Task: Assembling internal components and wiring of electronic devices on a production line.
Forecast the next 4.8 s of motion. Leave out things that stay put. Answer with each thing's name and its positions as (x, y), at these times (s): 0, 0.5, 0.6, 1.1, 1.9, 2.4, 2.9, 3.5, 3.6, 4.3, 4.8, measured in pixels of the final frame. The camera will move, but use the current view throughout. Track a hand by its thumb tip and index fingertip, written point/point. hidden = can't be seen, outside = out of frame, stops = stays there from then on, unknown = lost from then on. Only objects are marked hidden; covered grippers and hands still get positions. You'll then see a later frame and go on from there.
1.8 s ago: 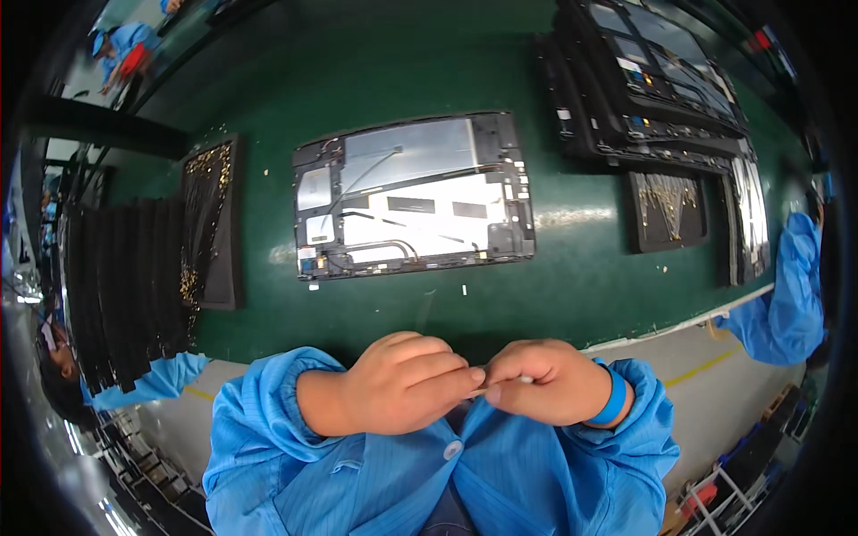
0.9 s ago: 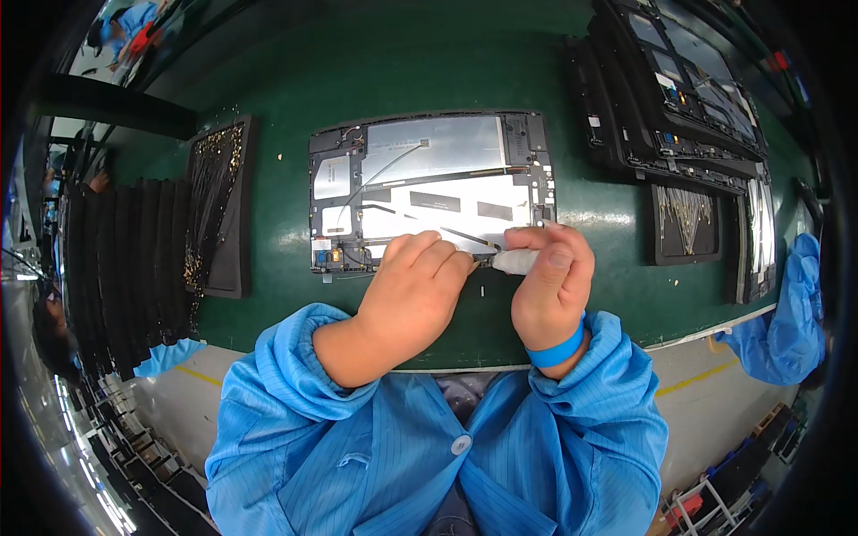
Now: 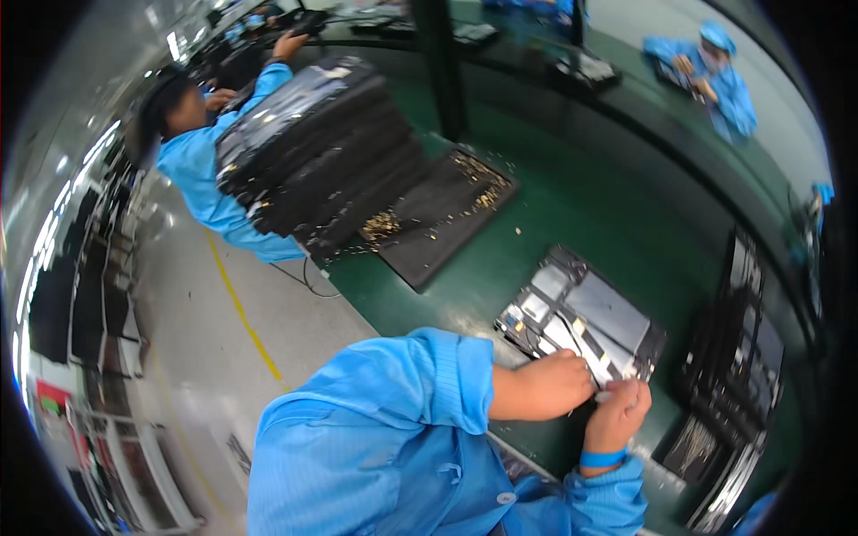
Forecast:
open tablet chassis on foam pad: (581, 326) (581, 326) (581, 326) (581, 326) (581, 326) (581, 326) (582, 314) (583, 174) (573, 141) (531, 113) (531, 113)
open tablet chassis on foam pad: hidden hidden hidden (705, 237) (705, 237) (705, 237) (705, 237) (705, 237) (705, 237) (675, 201) (601, 286)
white pressing tool: (606, 397) (613, 391) (614, 393) (612, 395) (609, 391) (620, 398) (617, 430) (618, 311) (637, 301) (664, 259) (532, 446)
left hand: (571, 399)/(576, 392) (574, 390)/(577, 384) (574, 394)/(578, 388) (567, 387)/(574, 382) (564, 389)/(573, 383) (569, 339)/(575, 327) (516, 231)/(521, 235) (579, 189)/(593, 203) (571, 165)/(586, 180) (606, 270)/(601, 270) (557, 264)/(569, 265)
right hand: (630, 385)/(621, 382) (647, 381)/(642, 370) (649, 384)/(642, 375) (640, 392)/(638, 381) (629, 389)/(632, 379) (655, 377)/(650, 368) (639, 379)/(620, 390) (654, 264)/(635, 268) (669, 269)/(650, 271) (680, 232)/(671, 240) (510, 404)/(498, 400)

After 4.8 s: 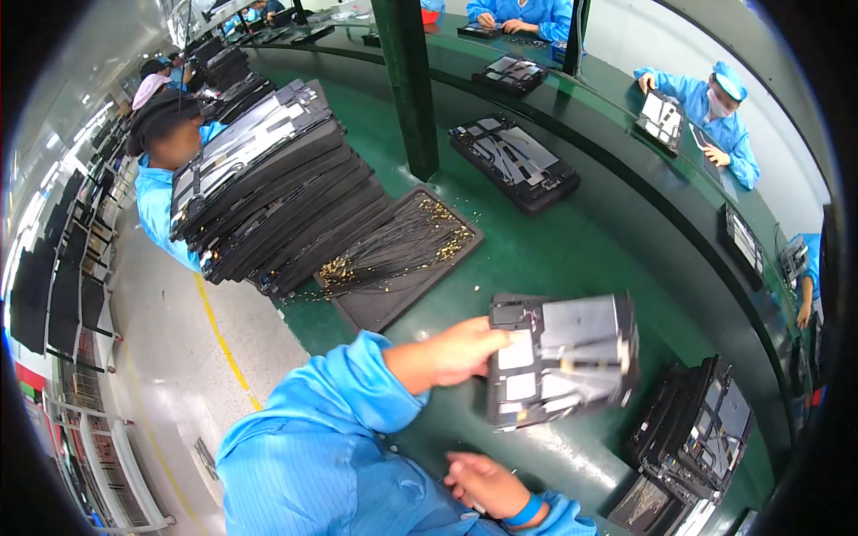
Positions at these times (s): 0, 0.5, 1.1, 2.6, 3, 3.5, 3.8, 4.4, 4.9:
open tablet chassis on foam pad: (560, 359) (532, 390) stops
white pressing tool: (473, 502) (475, 484) (477, 460) (511, 442) (511, 424) (495, 420) (510, 421) stops
thin black antenna cable: hidden hidden (463, 315) (426, 373) (426, 370) (427, 366) (427, 367) (424, 368) (444, 382)
left hand: (516, 337)/(529, 335) (409, 260)/(400, 257) (434, 313)/(430, 306) (472, 414)/(482, 409) (466, 413)/(478, 406) (464, 412)/(478, 405) (465, 414)/(479, 407) (462, 413)/(478, 402) (441, 356)/(441, 368)
right hand: (454, 464)/(445, 454) (456, 450)/(456, 441) (489, 417)/(478, 408) (543, 419)/(539, 404) (532, 426)/(544, 408) (492, 403)/(502, 397) (535, 416)/(537, 407) (486, 405)/(493, 400) (546, 397)/(539, 387)

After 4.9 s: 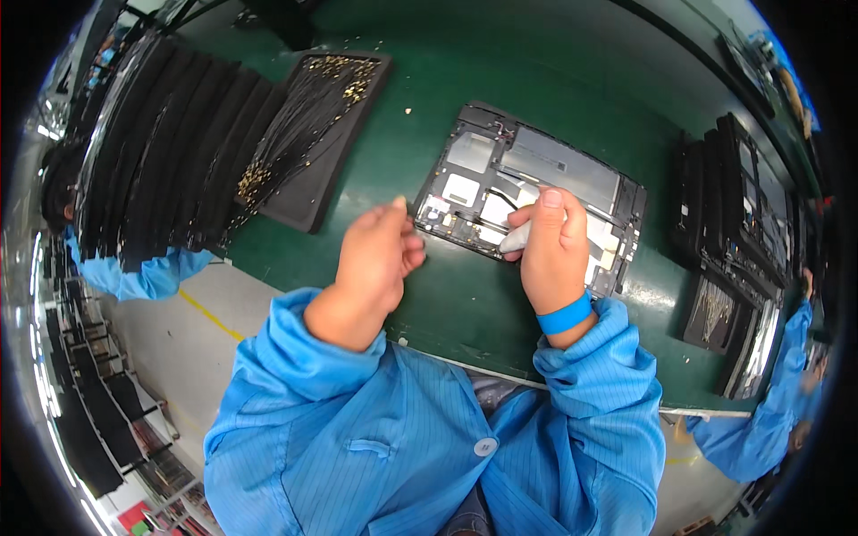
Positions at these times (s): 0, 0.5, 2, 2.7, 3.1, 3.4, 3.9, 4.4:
white pressing tool: (516, 237) (510, 237) hidden (670, 399) (632, 403) (580, 406) (601, 301) (594, 286)
thin black antenna cable: (418, 232) (448, 266) (519, 159) stops
thin gray antenna cable: hidden hidden hidden (695, 344) (693, 341) (541, 406) (543, 278) (551, 278)
left hand: (400, 203)/(410, 219) (449, 283)/(458, 281) (415, 228)/(429, 245) (476, 292)/(470, 276) (470, 289)/(465, 270) (525, 392)/(557, 380) (527, 281)/(543, 270) (530, 284)/(545, 273)
right hand: (547, 193)/(534, 190) (534, 191)/(523, 180) (708, 315)/(710, 313) (710, 356)/(694, 357) (693, 359)/(686, 358) (564, 406)/(559, 399) (643, 286)/(634, 265) (618, 285)/(618, 270)

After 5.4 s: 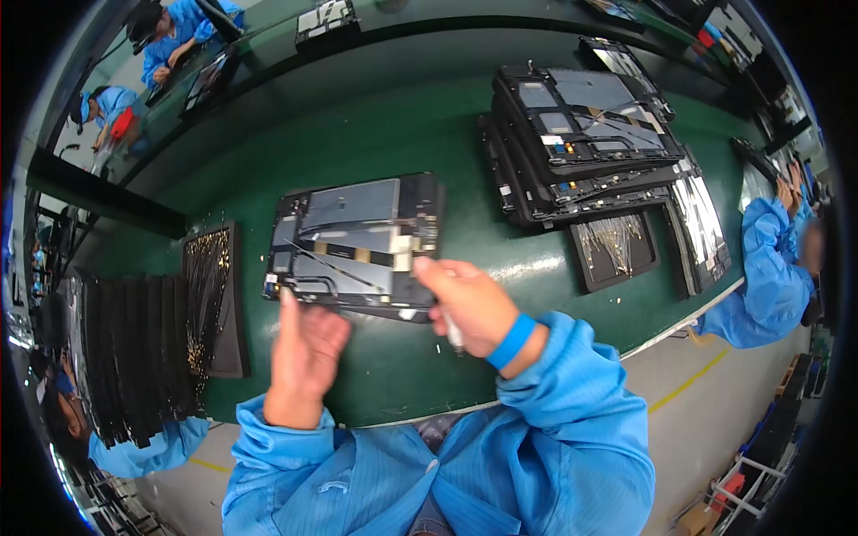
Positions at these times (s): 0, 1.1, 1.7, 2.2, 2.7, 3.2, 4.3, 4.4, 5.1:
open tablet chassis on foam pad: (354, 247) (281, 130) (240, 148) (240, 148) (240, 148) (240, 148) (240, 148) hidden hidden
open tablet chassis with loose black ribbon: (698, 225) (695, 200) (519, 192) (410, 279) (396, 275) stops
white pressing tool: (453, 331) hidden (665, 284) (516, 299) (469, 326) (406, 359) (383, 326) (381, 325) (387, 315)
thin black antenna cable: hidden hidden hidden hidden (219, 278) (278, 338) (291, 360) (291, 360) (279, 354)
left hand: (290, 295)/(315, 294) (295, 146)/(293, 156) (413, 200)/(398, 167) (295, 303)/(286, 284) (216, 292)/(218, 296) (262, 350)/(251, 343) (361, 346)/(362, 336) (361, 346)/(362, 336) (348, 354)/(348, 341)
right hand: (419, 265)/(413, 285) (691, 147)/(691, 157) (670, 212)/(659, 192) (505, 310)/(518, 280) (386, 368)/(391, 361) (357, 309)/(363, 298) (398, 304)/(399, 280) (397, 306)/(397, 282) (358, 306)/(364, 299)

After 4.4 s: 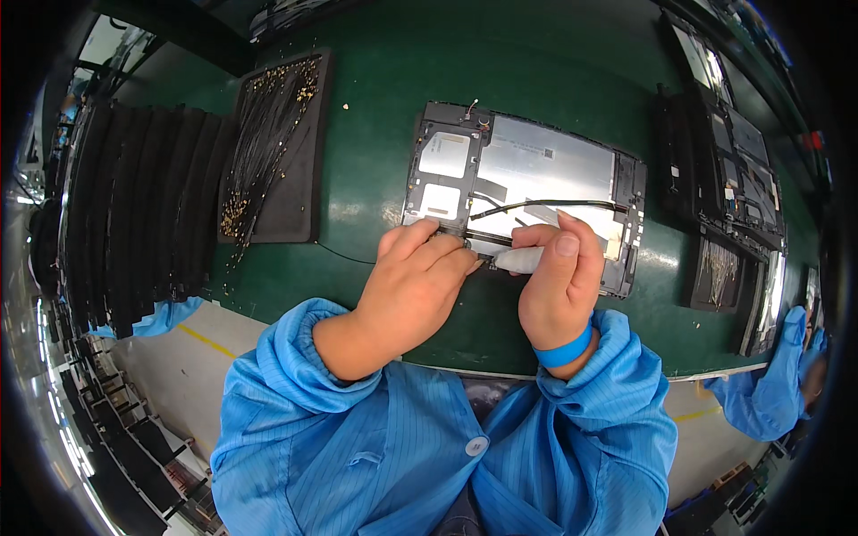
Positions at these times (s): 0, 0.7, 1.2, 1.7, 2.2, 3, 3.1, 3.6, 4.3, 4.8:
white pressing tool: (519, 259) (523, 248) (526, 240) (525, 270) (614, 319) (687, 364) (684, 360) (666, 338) (616, 285) (604, 285)
thin black antenna cable: (365, 261) (354, 251) (403, 247) (447, 264) (493, 155) stops
thin gray antenna cable: hidden hidden hidden hidden hidden (721, 300) (726, 313) (482, 302) (555, 280) (557, 281)
left hand: (463, 270)/(471, 258) (445, 276)/(454, 260) (400, 263)/(404, 253) (448, 285)/(457, 280) (395, 251)/(419, 274) (408, 257)/(423, 274) (413, 270)/(423, 279) (538, 400)/(566, 380) (539, 287)/(554, 275) (538, 290)/(555, 276)
right hand: (553, 244)/(556, 215) (503, 224)/(503, 217) (568, 191)/(548, 181) (501, 211)/(490, 194) (659, 225)/(648, 221) (717, 320)/(698, 322) (726, 329)/(708, 328) (570, 399)/(561, 406) (656, 278)/(647, 250) (625, 278)/(621, 261)

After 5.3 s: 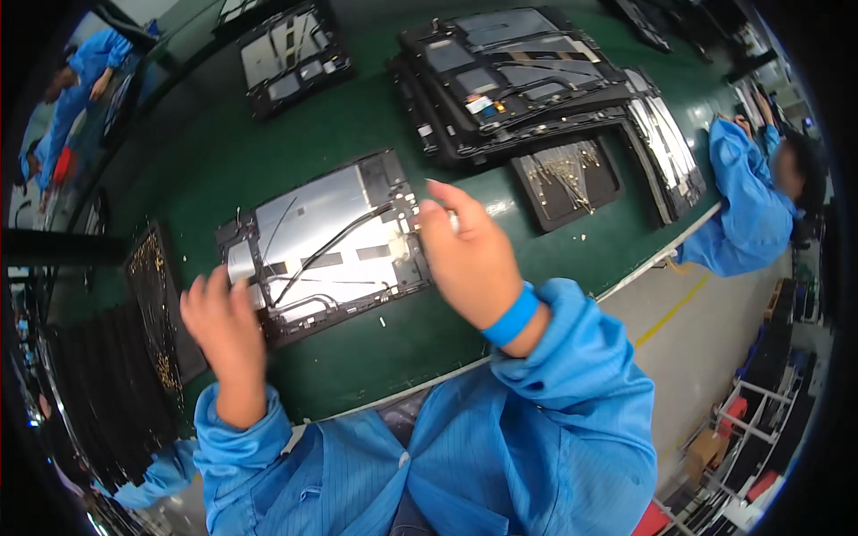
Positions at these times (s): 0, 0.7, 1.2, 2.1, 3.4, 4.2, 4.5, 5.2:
open tablet chassis with loose black ribbon: (326, 248) (657, 73) (668, 133) (665, 125) (665, 125) (665, 125) hidden hidden
open tablet chassis on foam pad: (292, 56) (292, 56) (292, 56) (209, 95) (309, 249) stops
white pressing tool: (452, 221) (690, 254) (682, 229) hidden (365, 378) (375, 373) (379, 371) (320, 297)
thin black antenna cable: hidden hidden hidden hidden (164, 282) (252, 321) (242, 363) (239, 351)
left hand: (246, 293)/(234, 283) (188, 270)/(192, 245) (269, 255)/(266, 248) (194, 139)/(212, 144) (168, 300)/(166, 300) (239, 345)/(223, 336) (315, 356)/(308, 341) (308, 329)/(301, 316)
right hand: (422, 217)/(423, 204) (735, 186)/(708, 168) (709, 189)/(699, 185) (551, 277)/(553, 259) (347, 384)/(343, 368) (275, 317)/(286, 309) (325, 337)/(327, 342) (329, 277)/(329, 250)

